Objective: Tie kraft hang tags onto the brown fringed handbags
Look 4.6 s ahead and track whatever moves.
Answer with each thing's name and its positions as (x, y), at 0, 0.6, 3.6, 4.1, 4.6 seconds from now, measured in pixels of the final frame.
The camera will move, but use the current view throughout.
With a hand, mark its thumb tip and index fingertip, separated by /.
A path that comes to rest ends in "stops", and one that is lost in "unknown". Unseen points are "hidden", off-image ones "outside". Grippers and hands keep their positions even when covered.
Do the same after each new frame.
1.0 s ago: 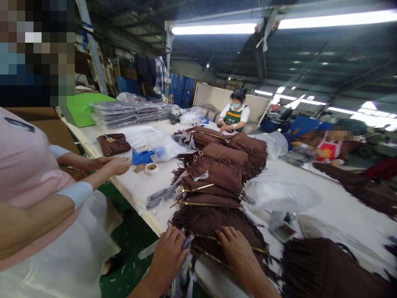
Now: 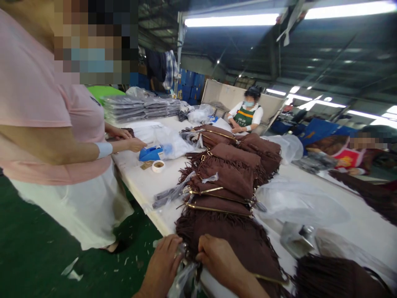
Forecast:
left hand: (179, 254)/(182, 242) (183, 245)/(183, 252) unknown
right hand: (203, 253)/(202, 252) (194, 258)/(191, 255) outside outside outside

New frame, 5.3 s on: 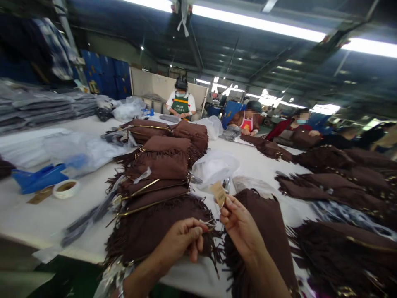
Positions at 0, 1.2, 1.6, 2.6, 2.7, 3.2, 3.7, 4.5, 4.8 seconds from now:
brown fringed handbag: (158, 233) (158, 233) (158, 233) (158, 228) (159, 228) (155, 226) (155, 224) stops
kraft hang tag: (218, 194) (176, 208) (158, 234) hidden hidden hidden hidden hidden hidden
left hand: (204, 228)/(206, 233) (159, 248)/(163, 254) (137, 268)/(140, 280) unknown
right hand: (227, 201)/(225, 199) (185, 209)/(188, 210) (139, 267)/(134, 257) (122, 250)/(120, 257) (122, 251)/(120, 258) (119, 252)/(115, 260) stops

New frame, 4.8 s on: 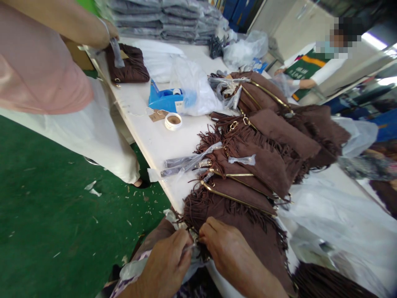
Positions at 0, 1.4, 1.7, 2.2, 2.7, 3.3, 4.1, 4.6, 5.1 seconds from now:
brown fringed handbag: (242, 233) (244, 233) (245, 235) (246, 240) (253, 249) (260, 264) (258, 272) (274, 284) (259, 269)
kraft hang tag: hidden hidden hidden hidden hidden (214, 250) (194, 249) (206, 243) (154, 212)
left hand: (188, 249)/(189, 253) (185, 224)/(187, 230) (186, 222)/(188, 226) (197, 230)/(192, 239) (197, 230)/(195, 237) (196, 234)/(198, 241) (203, 260)/(201, 246) (204, 248)/(200, 249) (157, 219)/(156, 215)
right hand: (208, 237)/(204, 245) (200, 231)/(194, 235) (200, 230)/(195, 236) (201, 227)/(199, 234) (207, 223)/(202, 228) (218, 266)/(213, 251) (198, 245)/(191, 240) (215, 250)/(208, 238) (220, 271)/(221, 245)

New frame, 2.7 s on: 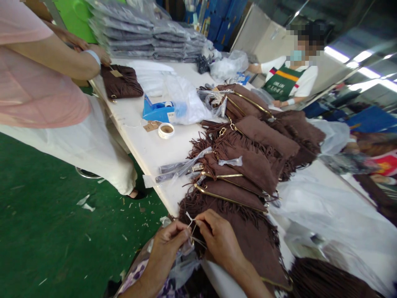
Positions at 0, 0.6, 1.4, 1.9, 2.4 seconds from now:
brown fringed handbag: (236, 234) (237, 242) (235, 243) (239, 245) (234, 242)
kraft hang tag: hidden (207, 246) (188, 247) (198, 239) (150, 215)
left hand: (191, 228)/(190, 236) (190, 232)/(192, 239) (197, 255)/(195, 243) (197, 243)/(194, 246) (153, 222)/(151, 219)
right hand: (200, 222)/(196, 227) (212, 262)/(207, 247) (192, 243)/(186, 238) (208, 245)/(201, 234) (214, 267)/(213, 241)

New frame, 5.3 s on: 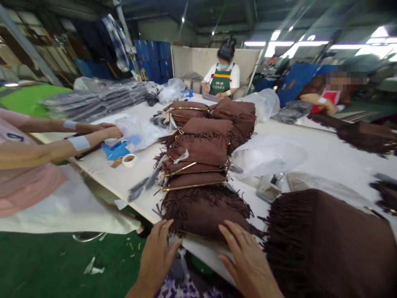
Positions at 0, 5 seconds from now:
brown fringed handbag: (203, 217) (324, 249)
right hand: (229, 247)/(224, 226) outside

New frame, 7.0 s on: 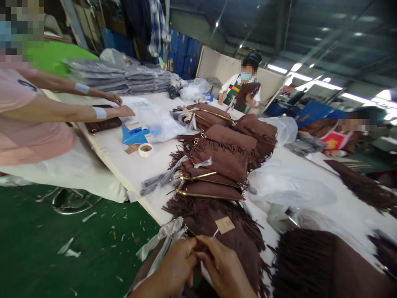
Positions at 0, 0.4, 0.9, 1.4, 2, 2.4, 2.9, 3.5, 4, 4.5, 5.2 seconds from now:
kraft hang tag: (225, 224) (217, 226) (220, 223) (218, 225) (216, 226) (214, 224) (214, 223) (212, 222) (210, 221) (211, 224) (206, 222)
left hand: (205, 252)/(206, 260) (178, 236)/(179, 248) (166, 237)/(173, 234) (177, 221)/(181, 233) (173, 235)/(170, 243) (175, 225)/(181, 239) (177, 235)/(180, 240) (176, 238)/(180, 237) (176, 240)/(181, 241) (177, 232)/(177, 240) (165, 227)/(168, 235)
right hand: (204, 257)/(196, 244) (196, 240)/(193, 246) (194, 218)/(193, 225) (191, 226)/(191, 235) (190, 230)/(191, 239) (189, 232)/(189, 241) (188, 236)/(188, 243) (188, 236)/(184, 243) (184, 231)/(182, 238) (182, 233)/(181, 238) (181, 227)/(174, 229)

